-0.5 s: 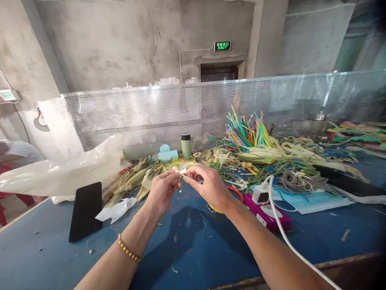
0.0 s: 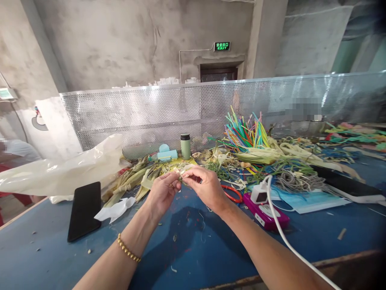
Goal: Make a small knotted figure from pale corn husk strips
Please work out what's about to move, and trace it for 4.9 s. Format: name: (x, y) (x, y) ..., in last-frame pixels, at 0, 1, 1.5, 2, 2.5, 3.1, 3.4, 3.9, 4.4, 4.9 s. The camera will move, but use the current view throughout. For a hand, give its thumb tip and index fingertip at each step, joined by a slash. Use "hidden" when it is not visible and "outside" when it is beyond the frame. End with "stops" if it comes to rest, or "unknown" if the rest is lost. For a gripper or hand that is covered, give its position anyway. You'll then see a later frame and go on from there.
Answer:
small knotted pale corn husk figure: (182, 173) (186, 177) (186, 178) (187, 179) (185, 176) (188, 178) (188, 178) (189, 178) (191, 180) (190, 182)
left hand: (181, 174)/(180, 175) (189, 178)/(188, 182) (190, 180)/(187, 181) (194, 181)/(189, 186) (189, 179)/(186, 181) (192, 179)/(186, 180) (192, 179)/(187, 179) (191, 179)/(188, 180) (194, 182)/(189, 182) (196, 184)/(191, 185)
right hand: (184, 178)/(183, 180) (189, 175)/(190, 177) (188, 177)/(189, 180) (188, 178)/(190, 182) (191, 176)/(187, 177) (191, 173)/(190, 176) (192, 175)/(190, 178) (191, 175)/(190, 177) (193, 177)/(193, 174) (193, 180)/(190, 176)

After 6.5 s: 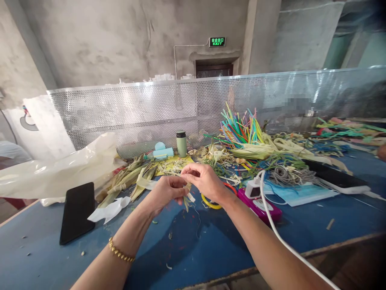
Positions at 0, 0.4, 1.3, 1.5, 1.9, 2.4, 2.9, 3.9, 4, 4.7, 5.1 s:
small knotted pale corn husk figure: (188, 192) (190, 194) (184, 176) (185, 177) (185, 177) (183, 177) (178, 171) (177, 172) (177, 172) (178, 171) (181, 173)
left hand: (192, 192)/(189, 192) (194, 193)/(192, 194) (186, 174)/(188, 180) (186, 174)/(191, 178) (186, 175)/(186, 177) (188, 176)/(187, 183) (179, 171)/(178, 173) (177, 168)/(177, 170) (176, 168)/(177, 169) (176, 169)/(176, 173) (179, 172)/(181, 174)
right hand: (182, 176)/(181, 179) (181, 178)/(180, 181) (188, 164)/(190, 177) (184, 172)/(193, 181) (187, 175)/(190, 179) (187, 170)/(186, 173) (187, 167)/(191, 177) (182, 183)/(186, 186) (182, 184)/(186, 187) (176, 176)/(183, 182) (184, 169)/(186, 176)

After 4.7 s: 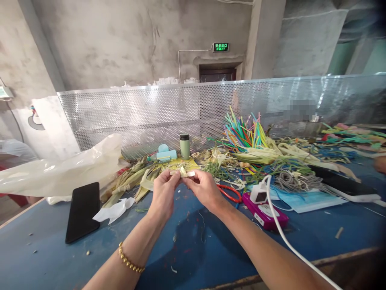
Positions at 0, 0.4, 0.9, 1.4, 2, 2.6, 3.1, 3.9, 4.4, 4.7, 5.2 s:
small knotted pale corn husk figure: (184, 173) (187, 176) (190, 179) (189, 179) (185, 177) (183, 177) (185, 173) (185, 170) (182, 169) (190, 177) (191, 183)
left hand: (182, 171)/(182, 175) (185, 174)/(186, 176) (190, 178)/(191, 182) (189, 176)/(190, 181) (185, 172)/(186, 175) (183, 171)/(184, 175) (189, 177)/(189, 176) (188, 175)/(187, 170) (183, 170)/(182, 167) (193, 178)/(192, 176) (195, 184)/(194, 186)
right hand: (181, 178)/(189, 184) (190, 171)/(192, 178) (191, 171)/(193, 175) (190, 172)/(192, 174) (188, 170)/(189, 173) (185, 178)/(189, 184) (187, 175)/(190, 181) (184, 179)/(190, 189) (185, 181)/(186, 188) (191, 171)/(192, 174) (192, 170)/(193, 174)

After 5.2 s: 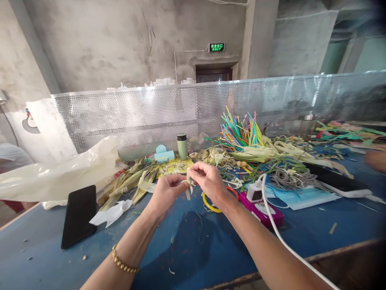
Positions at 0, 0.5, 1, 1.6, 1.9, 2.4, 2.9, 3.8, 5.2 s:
small knotted pale corn husk figure: (188, 183) (183, 186) (182, 186) (187, 185) (192, 196) (185, 179) (181, 178) (184, 175) (180, 172)
left hand: (192, 184)/(191, 186) (186, 190)/(180, 167) (185, 198)/(187, 174) (191, 186)/(189, 187) (194, 195)/(193, 195) (188, 180)/(187, 181) (182, 173)/(180, 178) (190, 179)/(187, 179) (180, 170)/(179, 178)
right hand: (188, 171)/(190, 174) (186, 186)/(182, 189) (186, 189)/(187, 196) (186, 178)/(187, 183) (181, 183)/(180, 185) (187, 171)/(192, 181) (186, 179)/(187, 185) (187, 172)/(191, 175) (180, 174)/(184, 183)

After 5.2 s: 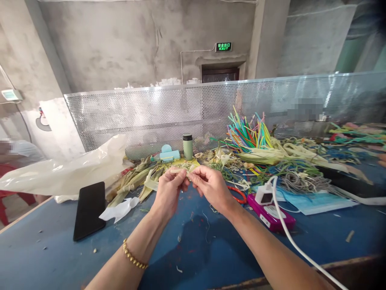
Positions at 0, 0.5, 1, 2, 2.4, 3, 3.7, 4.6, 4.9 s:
left hand: (188, 170)/(187, 178) (187, 170)/(182, 176) (192, 171)/(190, 185) (195, 175)/(194, 178) (195, 176)/(195, 177) (187, 175)/(187, 179) (193, 173)/(190, 181) (195, 174)/(195, 177) (191, 173)/(191, 182)
right hand: (188, 174)/(192, 183) (188, 176)/(188, 184) (192, 170)/(196, 176) (197, 165)/(201, 173) (196, 167)/(198, 174) (190, 177)/(193, 176) (193, 173)/(194, 173) stops

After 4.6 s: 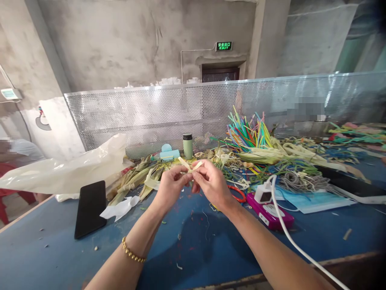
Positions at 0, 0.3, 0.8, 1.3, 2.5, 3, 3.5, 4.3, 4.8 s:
small knotted pale corn husk figure: (190, 170) (187, 170) (185, 168) (192, 175) (195, 178) (193, 179) (195, 183) (192, 186) (191, 185)
left hand: (195, 173)/(195, 176) (191, 172)/(191, 181) (189, 170)/(188, 180) (194, 176)/(190, 185) (201, 182)/(197, 184) (200, 182)/(196, 184) (201, 183)/(198, 187) (196, 183)/(193, 186) (195, 184)/(192, 187)
right hand: (192, 172)/(192, 169) (191, 173)/(192, 169) (190, 173)/(191, 168) (197, 168)/(196, 173) (194, 174)/(198, 179) (192, 174)/(197, 179) (193, 172)/(200, 179) (189, 172)/(194, 182) (192, 185)/(194, 189)

